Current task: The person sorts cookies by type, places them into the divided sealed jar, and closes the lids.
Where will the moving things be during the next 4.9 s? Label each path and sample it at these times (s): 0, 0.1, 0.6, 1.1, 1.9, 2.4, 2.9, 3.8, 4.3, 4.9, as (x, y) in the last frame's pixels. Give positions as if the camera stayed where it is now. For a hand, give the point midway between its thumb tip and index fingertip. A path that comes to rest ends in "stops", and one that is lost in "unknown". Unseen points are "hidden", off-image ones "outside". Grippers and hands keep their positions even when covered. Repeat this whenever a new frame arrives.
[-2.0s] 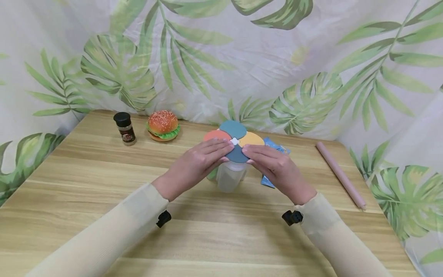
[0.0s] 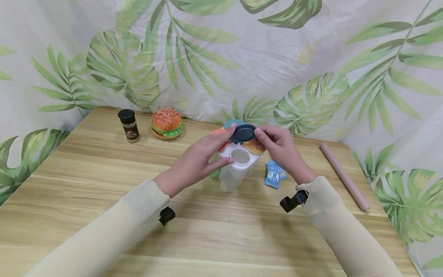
blue cookie packet: (273, 178) (273, 178) (273, 178) (273, 177) (274, 177) (273, 177) (276, 165) (250, 147) (242, 150) (238, 157)
right hand: (245, 134) (245, 135) (266, 145) (264, 172) (265, 172) (265, 170) (271, 157) (251, 144) (240, 148) (235, 159)

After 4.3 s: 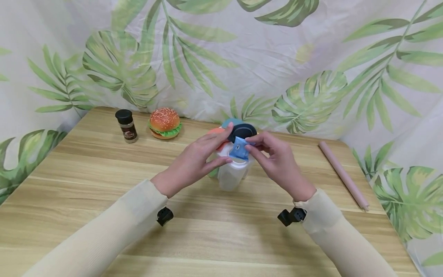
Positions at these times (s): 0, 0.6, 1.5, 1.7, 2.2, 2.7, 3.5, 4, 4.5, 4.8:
blue cookie packet: (239, 149) (236, 156) (228, 178) stops
blue cookie packet: (272, 165) (272, 165) (272, 165) (272, 165) (272, 165) (273, 168) (277, 172) (277, 171) (281, 149) (282, 139)
right hand: (238, 147) (233, 159) (230, 162) (230, 162) (260, 148) (266, 159) (266, 165) (268, 163) (274, 146) (277, 136)

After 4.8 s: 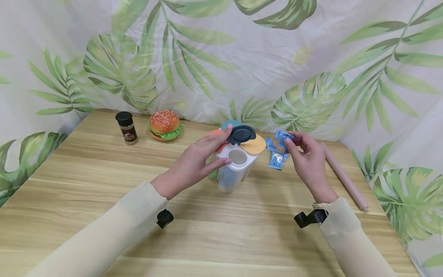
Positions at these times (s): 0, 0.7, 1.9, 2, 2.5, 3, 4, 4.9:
blue cookie packet: (281, 140) (251, 144) (237, 151) (237, 152) (234, 156) (236, 158) hidden hidden
right hand: (276, 138) (250, 140) (232, 149) (232, 149) (230, 156) (231, 158) (258, 149) (269, 156)

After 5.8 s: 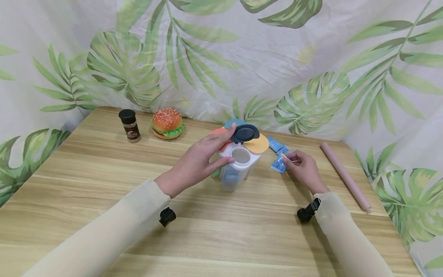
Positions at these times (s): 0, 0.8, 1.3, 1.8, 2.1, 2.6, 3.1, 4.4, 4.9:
blue cookie packet: (280, 164) (284, 148) (265, 141) (242, 149) (242, 149) (238, 156) (237, 157) hidden hidden
right hand: (275, 159) (282, 140) (266, 138) (242, 145) (240, 147) (232, 155) (231, 159) (279, 140) (281, 150)

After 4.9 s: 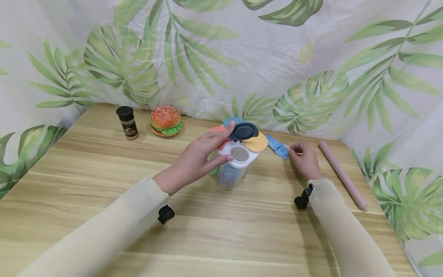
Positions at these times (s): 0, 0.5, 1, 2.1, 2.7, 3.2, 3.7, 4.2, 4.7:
blue cookie packet: (282, 152) (282, 151) (287, 153) (288, 142) (262, 143) (242, 148) (240, 150) stops
right hand: (280, 148) (275, 146) (280, 148) (280, 135) (257, 139) (238, 143) (235, 147) (236, 150) (236, 152)

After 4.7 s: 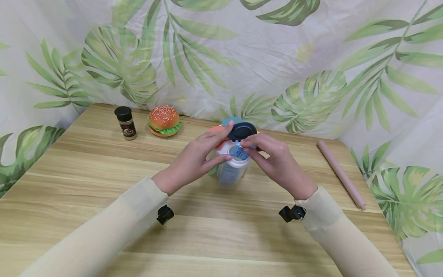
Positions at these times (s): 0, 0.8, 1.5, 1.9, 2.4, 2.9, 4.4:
right hand: (235, 151) (230, 156) (231, 157) (231, 158) (260, 142) (266, 143) (260, 148)

